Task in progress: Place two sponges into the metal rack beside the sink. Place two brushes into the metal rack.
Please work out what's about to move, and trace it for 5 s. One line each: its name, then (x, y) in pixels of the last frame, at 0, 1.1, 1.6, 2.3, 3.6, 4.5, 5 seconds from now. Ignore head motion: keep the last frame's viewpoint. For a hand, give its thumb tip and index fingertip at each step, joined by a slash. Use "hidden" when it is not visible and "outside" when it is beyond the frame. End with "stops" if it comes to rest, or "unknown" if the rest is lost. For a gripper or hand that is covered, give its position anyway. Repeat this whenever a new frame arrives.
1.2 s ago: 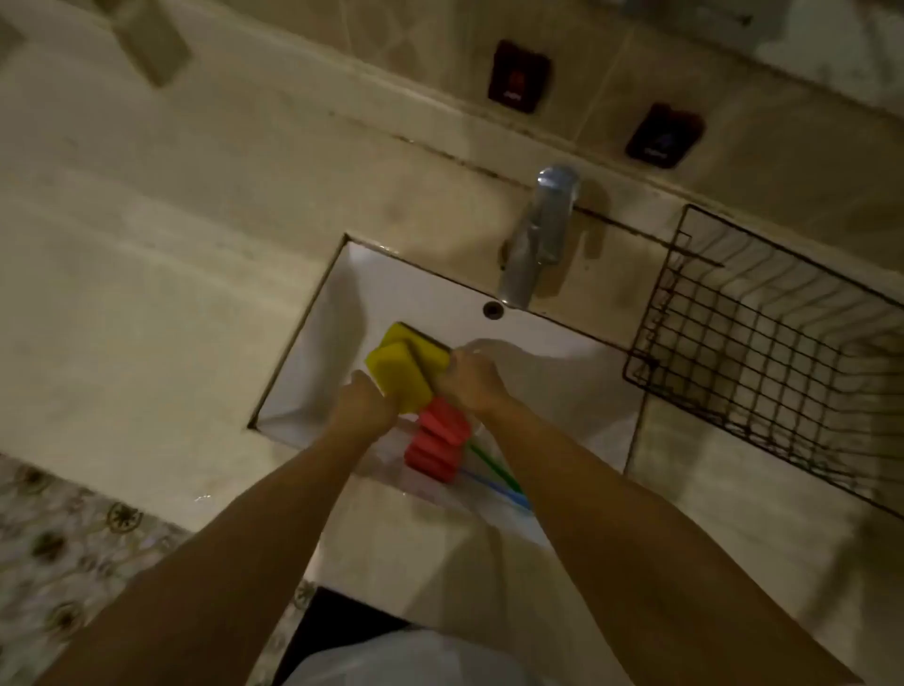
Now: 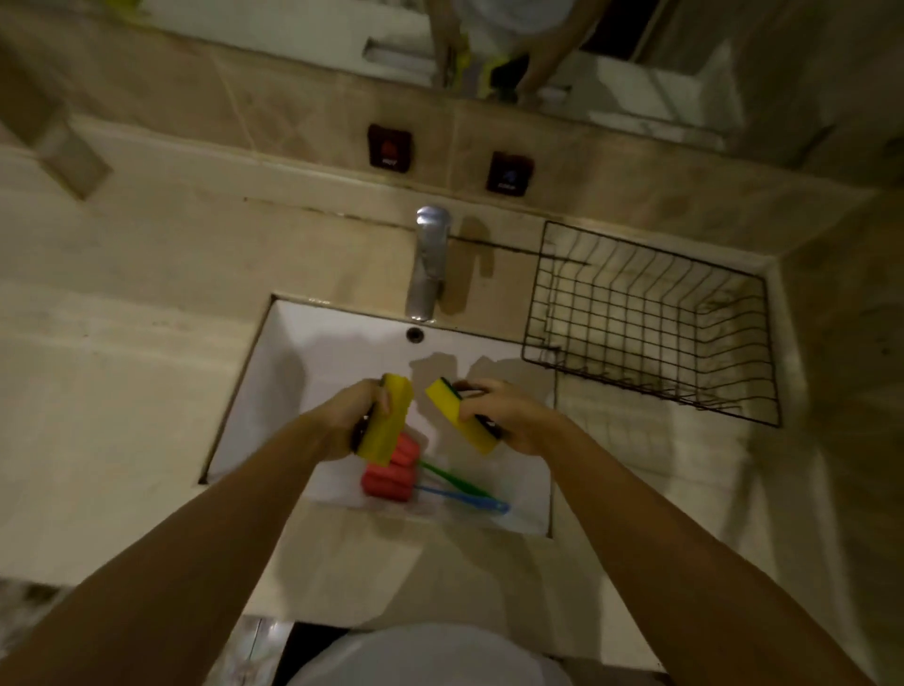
yellow and green sponge: (383, 419) (622, 291) (582, 285) (584, 300) stops
yellow and green sponge: (463, 414) (695, 344) (696, 350) (588, 266) (594, 278) stops
red sponge brush with green handle: (422, 464) (422, 464) (422, 464) (422, 464) (423, 460) (583, 310) (602, 332)
red sponge brush with blue handle: (422, 489) (422, 489) (422, 489) (422, 489) (406, 487) (524, 368) (568, 368)
left hand: (388, 412)/(406, 400) (596, 309)/(636, 268) (597, 313)/(608, 279) (552, 294)/(525, 255) (443, 462)/(454, 455) (565, 367)/(571, 367) (604, 365)/(608, 363)
right hand: (453, 416)/(446, 392) (691, 354)/(684, 308) (698, 361)/(690, 316) (594, 288)/(589, 248) (449, 480)/(453, 480) (630, 341)/(606, 328) (654, 344)/(625, 327)

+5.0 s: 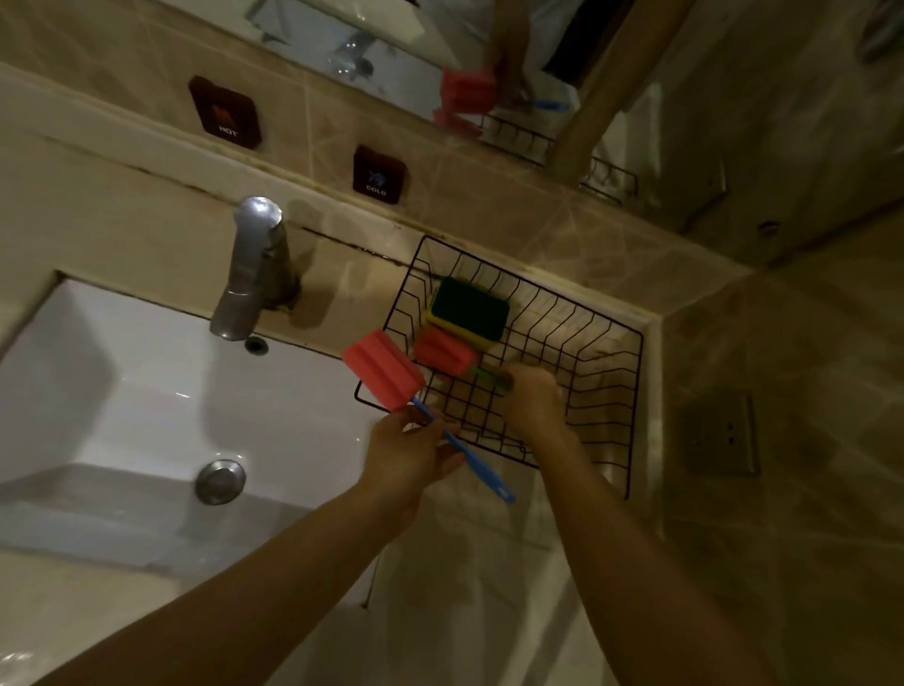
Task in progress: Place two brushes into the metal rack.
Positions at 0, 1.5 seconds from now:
red sponge brush with blue handle: (422, 409) (450, 410)
left hand: (441, 422)/(446, 419) (388, 423)/(392, 397)
right hand: (520, 393)/(495, 369) (459, 408)/(449, 420)

